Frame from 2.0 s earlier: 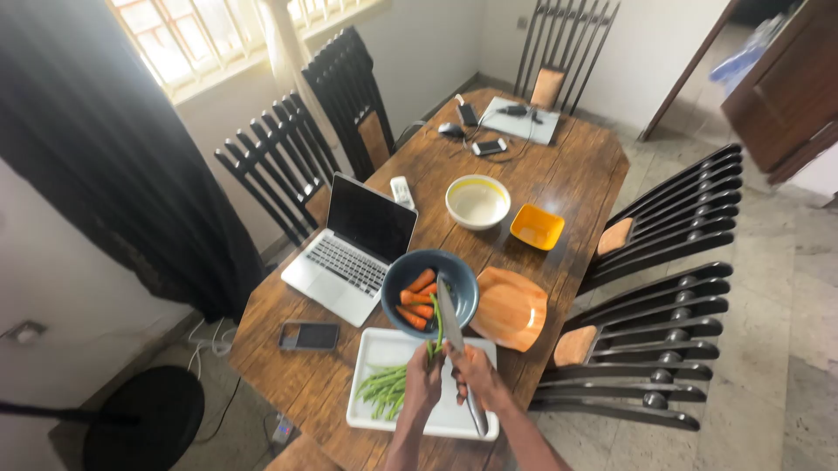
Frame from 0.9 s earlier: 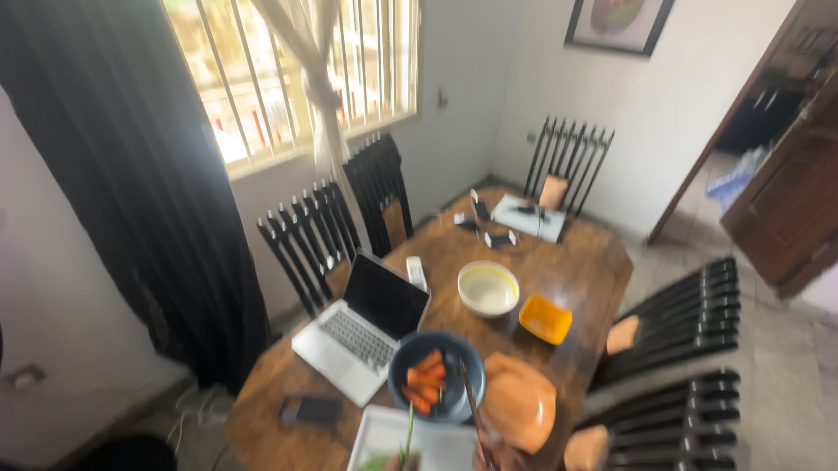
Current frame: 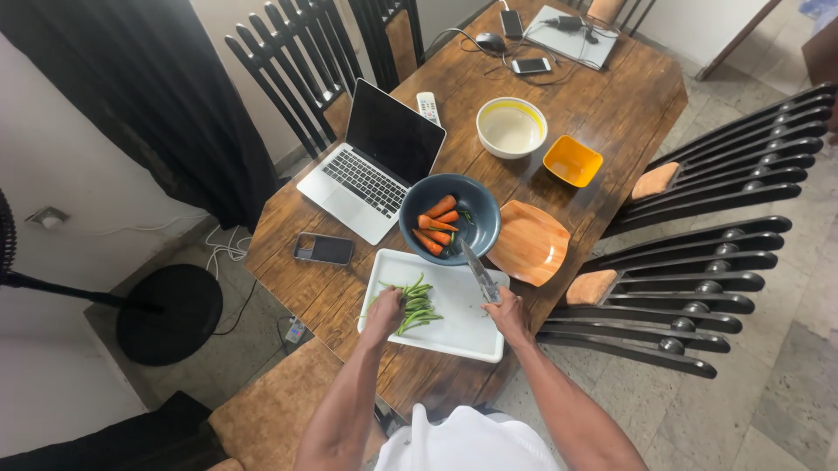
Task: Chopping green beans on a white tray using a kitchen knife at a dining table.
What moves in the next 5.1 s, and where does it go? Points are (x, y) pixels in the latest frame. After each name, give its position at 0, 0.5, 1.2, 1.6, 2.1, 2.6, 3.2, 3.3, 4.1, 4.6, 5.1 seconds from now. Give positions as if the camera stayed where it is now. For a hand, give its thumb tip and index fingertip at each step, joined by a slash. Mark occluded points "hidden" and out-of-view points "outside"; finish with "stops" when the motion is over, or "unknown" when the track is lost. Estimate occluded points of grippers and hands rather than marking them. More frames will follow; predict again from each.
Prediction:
large steel kitchen knife: (482, 277) (473, 280) (445, 300) (418, 275) (392, 273) (432, 253) (487, 270) (491, 274) (478, 281) (486, 270) (482, 281)
pile of green beans: (414, 306) (414, 306) (393, 296) (376, 293) (369, 297) (390, 296) (396, 300) stops
single green bean: hidden hidden hidden hidden hidden hidden (442, 289) (445, 289) (453, 283) (402, 305) (400, 304)
left hand: (404, 300)/(401, 299) (398, 296)/(405, 296) (423, 334)/(409, 332) (378, 306)/(376, 303) (365, 297)/(365, 307) (397, 320)/(388, 302) (457, 295)/(456, 289) (460, 294)/(458, 287) (464, 287)/(465, 281) (415, 297)/(418, 295) (410, 294)/(412, 290)
right hand: (484, 304)/(497, 300) (478, 309)/(485, 310) (431, 308)/(436, 310) (414, 298)/(421, 296) (403, 291)/(407, 290) (420, 274)/(423, 277) (470, 286)/(470, 290) (474, 287)/(476, 294) (474, 282)/(479, 302) (489, 273)/(493, 297) (479, 299)/(491, 297)

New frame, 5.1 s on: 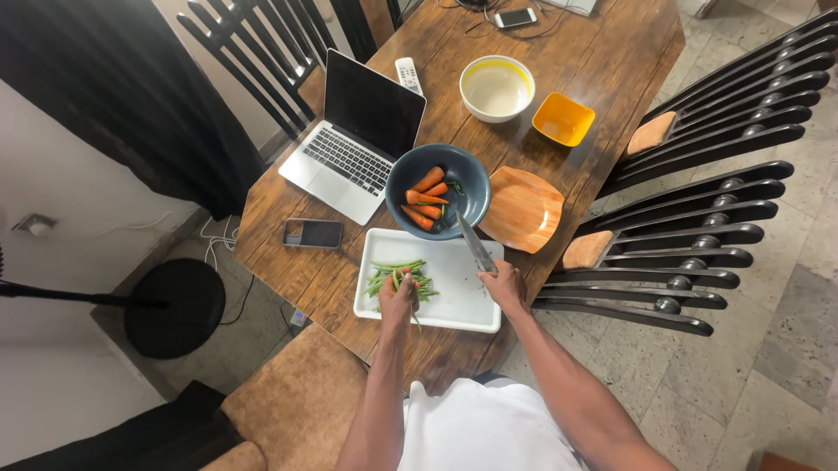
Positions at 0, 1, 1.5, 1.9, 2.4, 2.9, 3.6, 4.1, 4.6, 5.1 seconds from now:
large steel kitchen knife: (481, 256) (463, 280) (456, 285) (451, 274) (461, 269) (463, 279) (479, 275) (485, 261) (456, 263) (444, 257)
pile of green beans: (399, 280) (395, 283) (374, 282) stops
long curved green bean: hidden hidden (393, 270) (420, 275) (416, 277) (429, 277) (392, 300) (397, 288) (426, 262) (430, 269)
left hand: (407, 274)/(409, 270) (413, 276)/(410, 265) (384, 261)/(389, 261) (399, 262)/(409, 259) (399, 267)/(407, 266) (454, 275)/(453, 284) (402, 301)/(407, 286) (406, 287)/(408, 275) (425, 263)/(440, 253) (426, 265)/(433, 283)
right hand: (478, 274)/(491, 272) (459, 292)/(462, 299) (448, 294)/(452, 305) (446, 283)/(445, 296) (455, 279)/(454, 291) (464, 280)/(464, 299) (473, 279)/(479, 290) (486, 276)/(493, 278) (455, 270)/(455, 283) (444, 261)/(446, 280)

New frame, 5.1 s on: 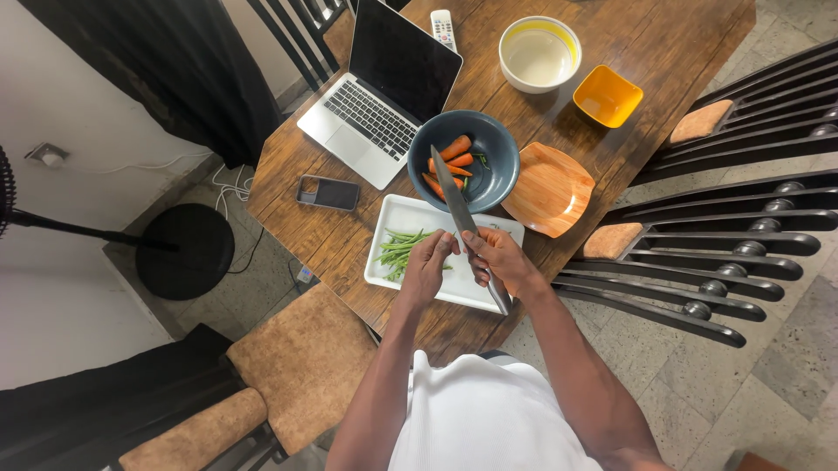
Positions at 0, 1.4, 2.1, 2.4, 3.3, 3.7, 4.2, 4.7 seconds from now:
large steel kitchen knife: (467, 228) (491, 247) (478, 272) (475, 279) (475, 280) (470, 271) (447, 246) (443, 246)
pile of green beans: (402, 253) (414, 257) (421, 255) (418, 252) (413, 250) (415, 255) (408, 251) (408, 251)
left hand: (448, 235)/(453, 254) (424, 280)/(426, 276) (408, 273)/(415, 235) (403, 267)/(412, 235) (407, 277)/(408, 271) (396, 246)/(395, 240) (417, 243)/(420, 240) (433, 248)/(431, 245)
right hand: (467, 232)/(466, 252) (488, 265)/(513, 273) (491, 294)/(497, 291) (487, 301)/(494, 302) (487, 306)/(491, 307) (477, 297)/(479, 299) (442, 254)/(442, 262) (441, 243)/(449, 266)

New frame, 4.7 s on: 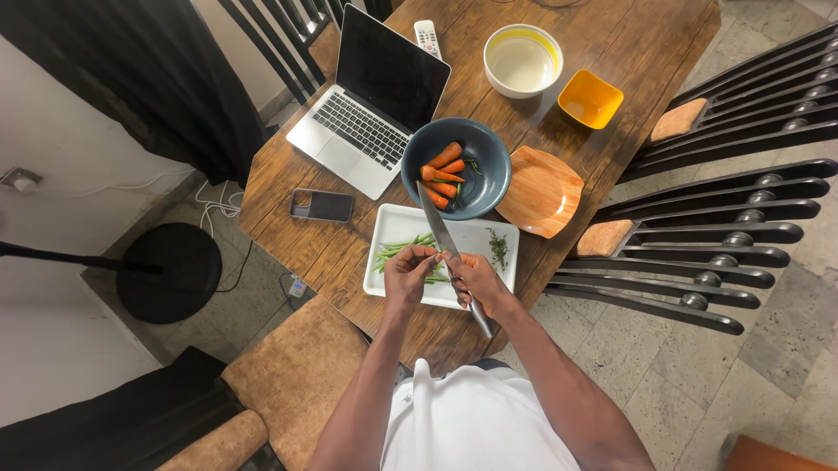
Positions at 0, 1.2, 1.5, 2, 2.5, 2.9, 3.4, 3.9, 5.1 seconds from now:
large steel kitchen knife: (449, 254) (498, 234) (497, 234) (491, 250) (488, 260) (499, 262) (507, 264) (507, 260) (518, 264)
single green bean: (428, 258) (407, 257) (413, 254) (382, 257) hidden hidden hidden hidden hidden
left hand: (438, 256)/(436, 253) (404, 254)/(407, 241) (411, 248)/(413, 239) (392, 252)/(388, 248) (416, 267)/(418, 257) (449, 241)/(443, 239) (457, 182)/(453, 178) (465, 184)/(454, 180) (469, 165)/(468, 168)
right hand: (448, 251)/(455, 273) (494, 256)/(508, 257) (502, 259)/(509, 266) (496, 273)/(507, 278) (494, 279)/(510, 287) (506, 287)/(512, 284) (519, 290)/(525, 294) (521, 284)/(527, 285) (534, 291)/(540, 294)

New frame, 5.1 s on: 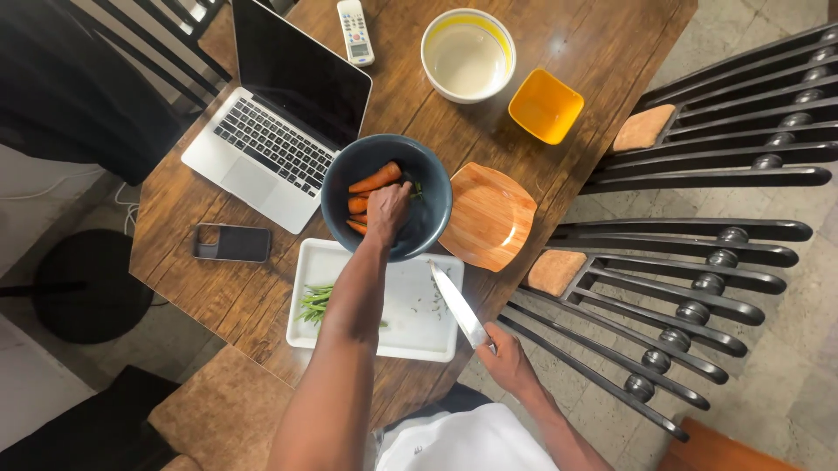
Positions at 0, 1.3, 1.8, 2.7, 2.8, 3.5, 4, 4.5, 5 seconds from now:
large steel kitchen knife: (463, 314) (443, 293) (378, 293) (376, 306) (375, 306) (410, 297) (411, 282) (392, 301) (366, 298)
small bunch of green bean pieces: (415, 191) (363, 254) (332, 299) (338, 296) (341, 297) (326, 311) (319, 322) (311, 310) (339, 316)
left hand: (405, 192)/(405, 194) (376, 257)/(374, 267) (349, 298)/(355, 294) (359, 304)/(363, 297) (362, 306)/(366, 299) (344, 310)/(348, 308) (334, 317)/(337, 317) (321, 306)/(320, 307) (349, 313)/(347, 316)
right hand: (481, 346)/(488, 348) (434, 318)/(439, 321) (364, 319)/(365, 318) (368, 303)/(381, 329) (369, 304)/(382, 330) (412, 299)/(418, 324) (421, 309)/(433, 310) (397, 328)/(408, 325) (365, 329)/(386, 327)

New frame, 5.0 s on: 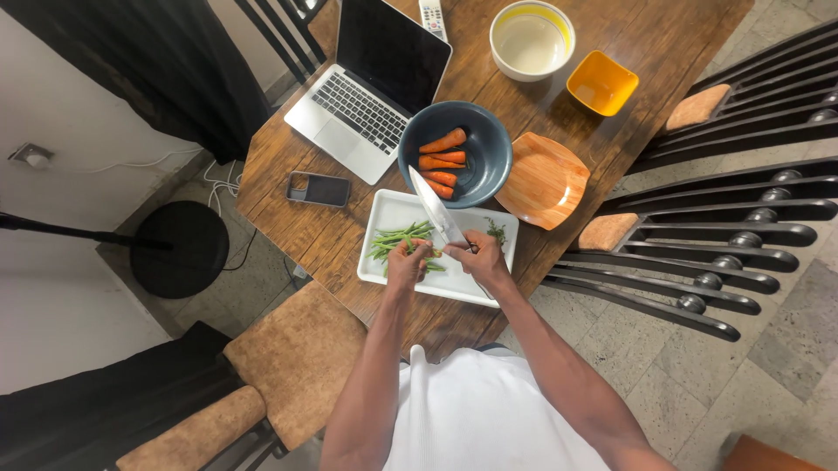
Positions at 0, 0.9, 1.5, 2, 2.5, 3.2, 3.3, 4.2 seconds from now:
large steel kitchen knife: (448, 226) (491, 224) (465, 245) (480, 207) (490, 209) (461, 234) stops
small bunch of green bean pieces: (416, 250) (430, 245) (429, 265) (406, 267) (416, 254) (430, 254) (429, 254) (444, 263)
left hand: (429, 242)/(427, 245) (442, 235)/(439, 240) (444, 257)/(442, 260) (418, 256)/(419, 261) (431, 245)/(431, 248) (443, 250)/(448, 253) (444, 251)/(448, 256) (449, 243)/(448, 252)
right hand: (446, 250)/(461, 254) (481, 246)/(481, 240) (456, 265)/(463, 268) (464, 227)/(474, 235) (477, 221)/(481, 226) (453, 249)/(452, 253) (454, 250)/(451, 256) (461, 245)/(461, 259)

